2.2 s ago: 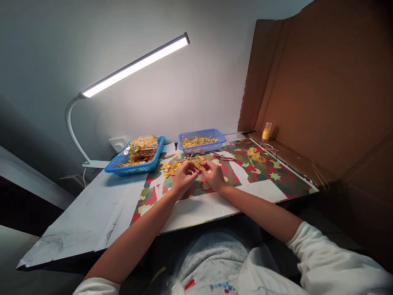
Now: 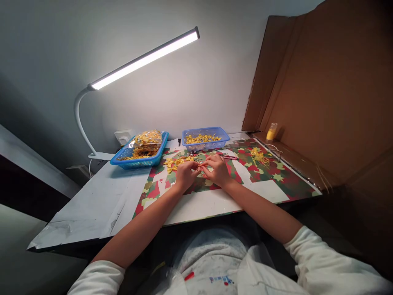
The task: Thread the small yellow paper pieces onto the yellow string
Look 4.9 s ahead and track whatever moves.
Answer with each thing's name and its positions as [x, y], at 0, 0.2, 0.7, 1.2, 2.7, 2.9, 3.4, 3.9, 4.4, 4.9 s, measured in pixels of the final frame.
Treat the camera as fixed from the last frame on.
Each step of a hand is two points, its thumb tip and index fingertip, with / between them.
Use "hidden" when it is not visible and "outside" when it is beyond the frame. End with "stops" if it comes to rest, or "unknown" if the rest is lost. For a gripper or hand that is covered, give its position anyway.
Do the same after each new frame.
small bunch of yellow paper pieces: [200, 166] [201, 167] [201, 166] [201, 166] [190, 161] [189, 161] [190, 162] [194, 170] [196, 169] [199, 167]
yellow string: hidden hidden hidden hidden [223, 154] [223, 154] [225, 154] [242, 138] [211, 145] [201, 151]
left hand: [199, 168]/[201, 167] [200, 168]/[201, 168] [200, 168]/[201, 168] [200, 167]/[200, 168] [187, 166]/[187, 167] [184, 166]/[184, 167] [186, 167]/[186, 168] [190, 171]/[191, 170] [218, 163]/[221, 156] [194, 148]/[199, 151]
right hand: [202, 166]/[201, 167] [203, 166]/[202, 168] [203, 166]/[202, 167] [203, 164]/[202, 166] [271, 141]/[271, 143] [275, 142]/[274, 144] [277, 141]/[275, 143] [271, 115]/[269, 121] [212, 118]/[214, 121] [208, 152]/[208, 154]

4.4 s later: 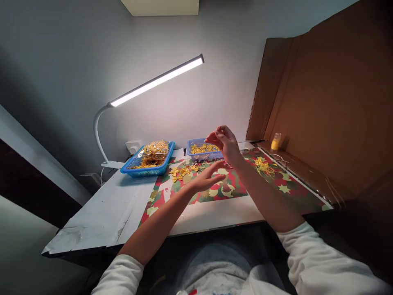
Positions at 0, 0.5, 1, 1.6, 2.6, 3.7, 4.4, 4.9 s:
small bunch of yellow paper pieces: [201, 178] [204, 177] [204, 177] [204, 177] [204, 177] [200, 177] [206, 177] [210, 178]
yellow string: [215, 156] [206, 161] [212, 166] [204, 167] [215, 160] [214, 161] [217, 162] [219, 164]
left hand: [222, 173]/[225, 166] [199, 158]/[203, 160] [213, 169]/[210, 179] [202, 165]/[206, 170] [204, 169]/[206, 173] [198, 168]/[197, 172] [201, 176]/[202, 178] [203, 174]/[200, 179]
right hand: [215, 131]/[217, 133] [212, 162]/[212, 164] [213, 159]/[213, 158] [205, 167]/[202, 167] [226, 149]/[228, 151] [231, 150]/[232, 150] [234, 151]/[234, 152] [236, 152]/[235, 155]

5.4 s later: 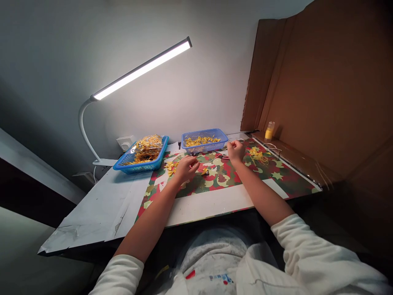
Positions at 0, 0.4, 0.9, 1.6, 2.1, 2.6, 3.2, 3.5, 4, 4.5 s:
yellow string: [214, 155] [202, 157] [198, 162] [201, 160] [201, 164] [199, 160] [197, 158] [198, 156] [198, 161] [196, 159]
right hand: [230, 144]/[230, 148] [207, 156]/[208, 157] [201, 168]/[202, 171] [206, 157]/[206, 159] [202, 163]/[202, 166] [201, 160]/[201, 162] [198, 159]/[196, 161] [202, 154]/[202, 157] [200, 159]/[202, 162] [195, 158]/[199, 160]

